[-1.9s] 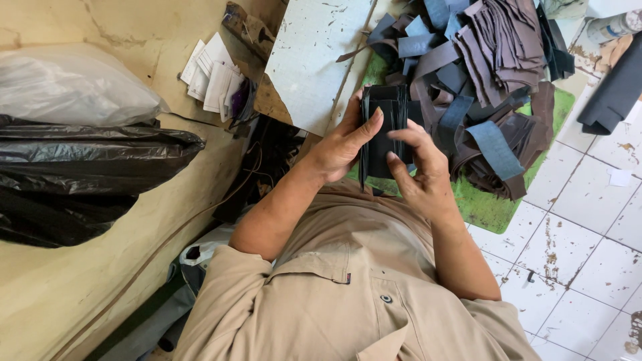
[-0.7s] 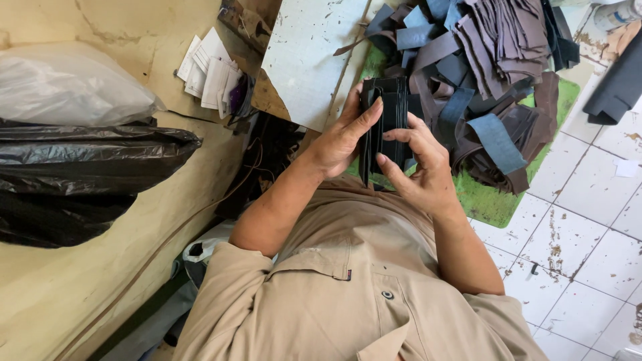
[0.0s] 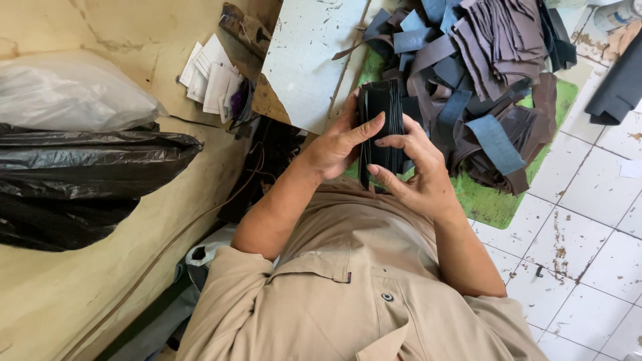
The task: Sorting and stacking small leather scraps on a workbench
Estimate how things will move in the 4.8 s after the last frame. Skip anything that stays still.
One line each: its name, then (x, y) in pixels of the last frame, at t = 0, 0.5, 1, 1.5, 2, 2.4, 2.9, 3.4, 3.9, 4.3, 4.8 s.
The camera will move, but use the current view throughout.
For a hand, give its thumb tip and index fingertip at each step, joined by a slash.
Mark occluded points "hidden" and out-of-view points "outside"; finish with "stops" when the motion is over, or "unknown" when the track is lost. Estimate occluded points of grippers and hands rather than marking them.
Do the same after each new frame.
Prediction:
stack of black leather rectangles: (382, 127) (380, 128) (379, 127) (377, 119) (375, 126) (374, 117) outside outside outside outside outside
left hand: (393, 112)/(364, 82) (384, 109)/(364, 82) (378, 113)/(367, 84) (407, 160)/(325, 71) (391, 158)/(355, 84) (375, 130)/(364, 98) outside outside outside outside outside
right hand: (374, 167)/(380, 146) (376, 164)/(379, 146) (376, 164)/(377, 146) (376, 158)/(417, 99) (363, 142)/(404, 90) (375, 132)/(390, 93) (374, 141)/(381, 109) (381, 132)/(380, 113) (378, 131)/(378, 115) (385, 129)/(382, 115) (390, 145)/(392, 130)

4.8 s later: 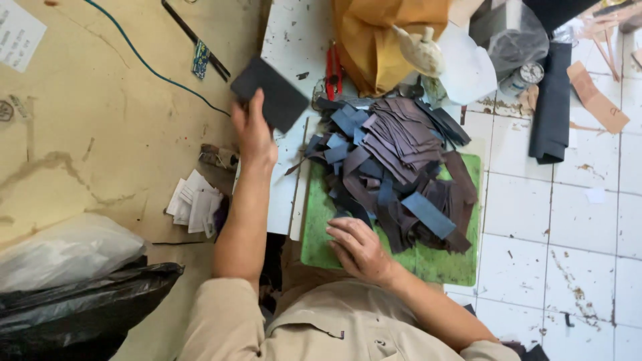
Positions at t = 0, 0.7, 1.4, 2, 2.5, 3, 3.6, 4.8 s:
stack of black leather rectangles: (271, 93) (499, 317) (483, 331) hidden hidden hidden hidden hidden
small dark blue-black leather strip: hidden (357, 241) (357, 241) (357, 241) (366, 244) (379, 241) (323, 240) (330, 234)
small dark blue-black leather strip: hidden hidden hidden hidden hidden hidden (378, 223) (353, 227)
left hand: (260, 89)/(252, 88) (475, 344)/(484, 301) outside/(460, 342) (433, 325)/(422, 327) (375, 239)/(371, 237) (377, 234)/(379, 228) (321, 216)/(328, 232) (329, 226)/(332, 213)
right hand: (329, 243)/(325, 232) (504, 334)/(523, 323) (493, 349)/(484, 359) (511, 308)/(513, 301) (413, 231)/(425, 212) (385, 233)/(377, 232) (379, 235)/(380, 232) (360, 242)/(355, 228)

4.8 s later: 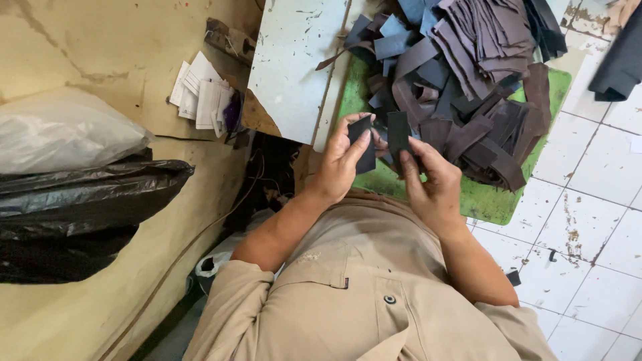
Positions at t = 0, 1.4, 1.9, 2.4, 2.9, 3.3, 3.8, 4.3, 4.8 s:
small dark blue-black leather strip: (361, 143) (340, 144) (361, 147) (359, 148) (360, 144) (369, 132) (366, 133) (346, 134) (298, 104)
small dark blue-black leather strip: (399, 136) (383, 127) (373, 146) (390, 118) (419, 127) (372, 124) (375, 133) hidden hidden
left hand: (368, 131)/(372, 117) (344, 129)/(343, 112) (369, 133)/(369, 122) (376, 137)/(367, 113) (365, 129)/(366, 117) (360, 120)/(379, 117) (328, 123)/(348, 117) (346, 120)/(365, 116) (296, 93)/(285, 85)
right hand: (405, 154)/(402, 138) (383, 165)/(387, 150) (371, 168)/(370, 163) (400, 152)/(404, 128) (439, 147)/(440, 130) (376, 166)/(369, 155) (396, 156)/(397, 139) (360, 148)/(364, 127) (336, 151)/(337, 129)

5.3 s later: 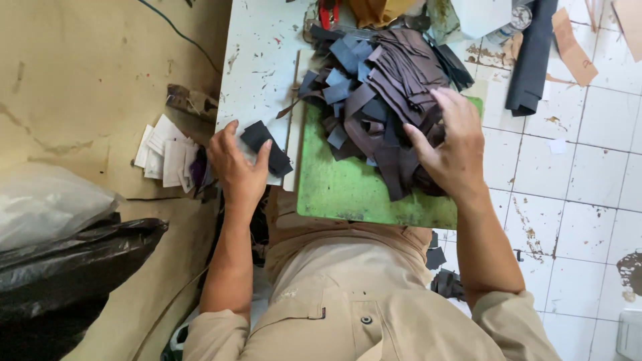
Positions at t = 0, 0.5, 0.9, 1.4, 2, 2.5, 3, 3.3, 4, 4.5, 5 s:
stack of brown leather rectangles: (409, 72) (408, 57) (419, 61) (418, 131) (358, 181) (358, 178) (338, 183) (335, 182) (336, 184) stops
long brown leather piece: hidden hidden hidden hidden hidden hidden hidden hidden (361, 163) (456, 75) (420, 92)
left hand: (270, 143)/(236, 123) (319, 156)/(300, 137) (349, 162)/(336, 140) (384, 177)/(342, 119) (367, 195)/(327, 144) (358, 187)/(329, 150) (334, 181)/(318, 149) (335, 182)/(320, 146) (334, 181)/(322, 145) (322, 183)/(317, 158) (329, 186)/(319, 160)
right hand: (407, 124)/(432, 90) (420, 92)/(428, 48) (454, 93)/(438, 51) (427, 159)/(430, 165) (352, 195)/(366, 154) (359, 186)/(368, 165) (347, 198)/(345, 165) (340, 191)/(349, 157) (352, 181)/(367, 147) (439, 93)/(473, 59) (404, 132)/(410, 103)

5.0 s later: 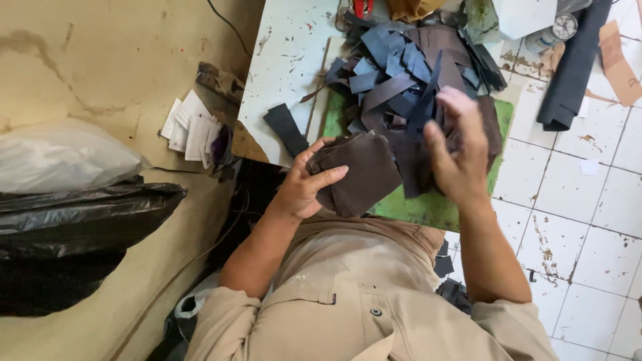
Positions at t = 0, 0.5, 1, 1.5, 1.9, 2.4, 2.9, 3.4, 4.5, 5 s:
stack of brown leather rectangles: (356, 173) (365, 170) (366, 176) (362, 169) (340, 171) (332, 178) (337, 176) (346, 172) stops
left hand: (345, 172)/(339, 145) (367, 194)/(344, 140) (383, 198)/(348, 140) (384, 201)/(337, 132) (361, 168)/(334, 131) (342, 151)/(350, 160) (356, 141)/(364, 151) (352, 142)/(363, 143) (345, 142)/(360, 137) (348, 150)/(362, 143)
right hand: (428, 123)/(438, 93) (358, 189)/(374, 164) (361, 193)/(384, 162) (366, 191)/(375, 170) (342, 215)/(352, 169) (348, 191)/(347, 167) (349, 184)/(354, 162) (354, 181)/(355, 165) (351, 187)/(356, 168) (355, 182)/(355, 169)

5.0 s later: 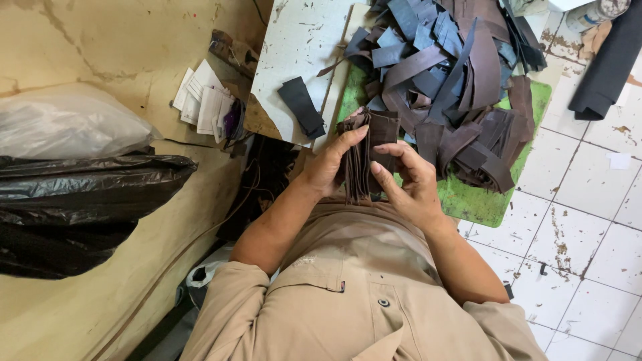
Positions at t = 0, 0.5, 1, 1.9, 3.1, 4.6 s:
left hand: (370, 128)/(385, 122) (373, 130)/(385, 125) (371, 128)/(372, 108) (371, 127)/(374, 105) (369, 129)/(385, 119) (354, 126)/(358, 102)
right hand: (375, 164)/(377, 150) (382, 161)/(381, 144) (378, 161)/(374, 150) (388, 161)/(380, 148) (366, 177)/(376, 157) (375, 174)/(379, 158)

